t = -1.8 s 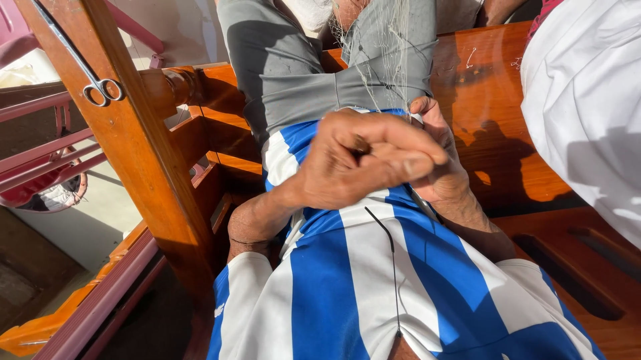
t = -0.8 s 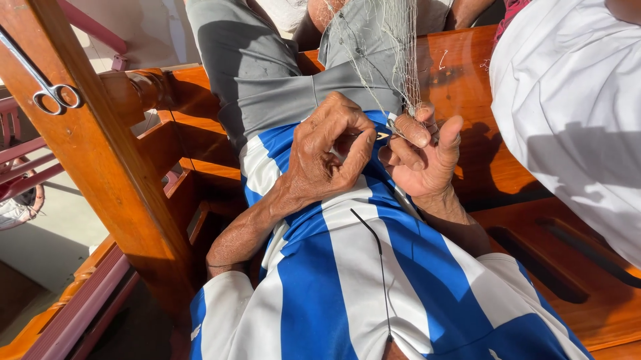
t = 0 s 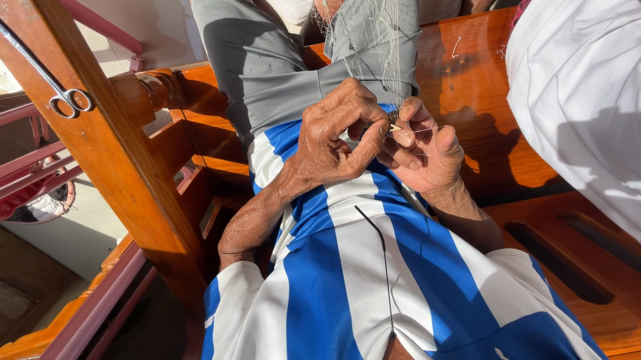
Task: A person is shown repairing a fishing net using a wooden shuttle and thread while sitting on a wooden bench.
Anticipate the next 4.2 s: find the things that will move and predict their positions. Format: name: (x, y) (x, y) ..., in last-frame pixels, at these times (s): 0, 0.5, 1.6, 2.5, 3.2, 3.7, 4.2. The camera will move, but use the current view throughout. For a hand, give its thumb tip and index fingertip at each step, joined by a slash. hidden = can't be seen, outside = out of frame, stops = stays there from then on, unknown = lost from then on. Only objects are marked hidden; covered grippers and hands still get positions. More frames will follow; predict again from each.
white mesh fishing net: (381, 52) (379, 53) (396, 35) (393, 51) (379, 46) (365, 42) (376, 21)
thin wooden netting shuttle: (393, 128) (395, 136) (393, 156) hidden hidden hidden (316, 114)
left hand: (386, 117)/(383, 130) (391, 120)/(387, 133) (353, 196)/(368, 193) (350, 198)/(360, 201) (300, 226)/(315, 228) (298, 230)/(307, 229) outside/(364, 22)
right hand: (455, 134)/(407, 114) (452, 133)/(403, 116) (431, 110)/(426, 98) (420, 124)/(415, 97) (411, 115)/(410, 109) (380, 129)/(379, 94) (425, 124)/(394, 90)

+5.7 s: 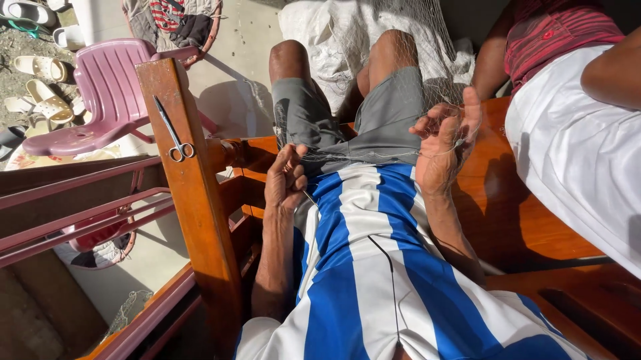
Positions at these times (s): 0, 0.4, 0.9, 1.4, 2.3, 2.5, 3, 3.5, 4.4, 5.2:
white mesh fishing net: (401, 100) (403, 91) (397, 96) (365, 100) (385, 117) (384, 117) (388, 122) (390, 122) (385, 114) (387, 110)
thin wooden netting shuttle: (309, 197) hidden hidden hidden hidden hidden hidden hidden (344, 136) (327, 121)
left hand: (289, 145)/(294, 144) (272, 148)/(274, 149) (281, 148)/(287, 150) (260, 156)/(255, 155) (321, 160)/(328, 140) (324, 151)/(320, 132) (330, 193)/(328, 196) (344, 124)/(344, 135) (367, 151)/(363, 153) (322, 132)/(331, 105)
right hand: (452, 119)/(471, 91) (430, 141)/(497, 111) (422, 160)/(484, 116) (405, 135)/(396, 110) (422, 142)/(408, 130) (407, 145)/(396, 136) (392, 142)/(389, 143) (393, 145)/(390, 148) (373, 147)/(369, 148) (377, 139)/(372, 140)

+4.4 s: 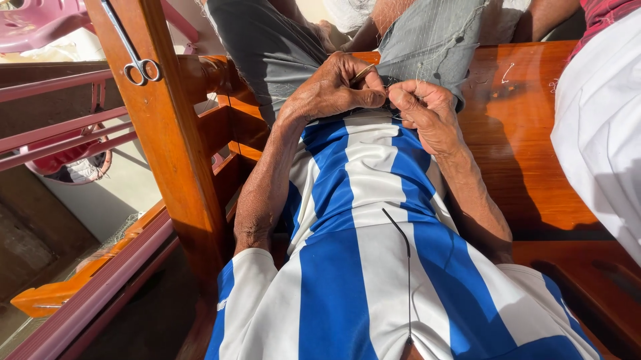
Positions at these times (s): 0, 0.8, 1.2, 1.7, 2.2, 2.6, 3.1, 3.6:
white mesh fishing net: (421, 48) (423, 41) (417, 28) (444, 39) (431, 59) (430, 56) (426, 52) (425, 51)
thin wooden netting shuttle: (362, 74) (351, 57) (590, 98) (447, 79) hidden hidden hidden (373, 137)
left hand: (388, 99)/(383, 102) (341, 74)/(361, 30) (552, 107)/(530, 111) (405, 63)/(438, 59) (382, 51)/(405, 37) (376, 54)/(393, 37) (369, 61)/(374, 46) (365, 126)/(396, 108)
right hand: (395, 91)/(388, 92) (401, 82)/(394, 82) (394, 99)/(402, 87) (380, 90)/(390, 105) (368, 99)/(372, 85) (369, 98)/(371, 85) (372, 95)/(372, 85) (378, 108)/(380, 104)

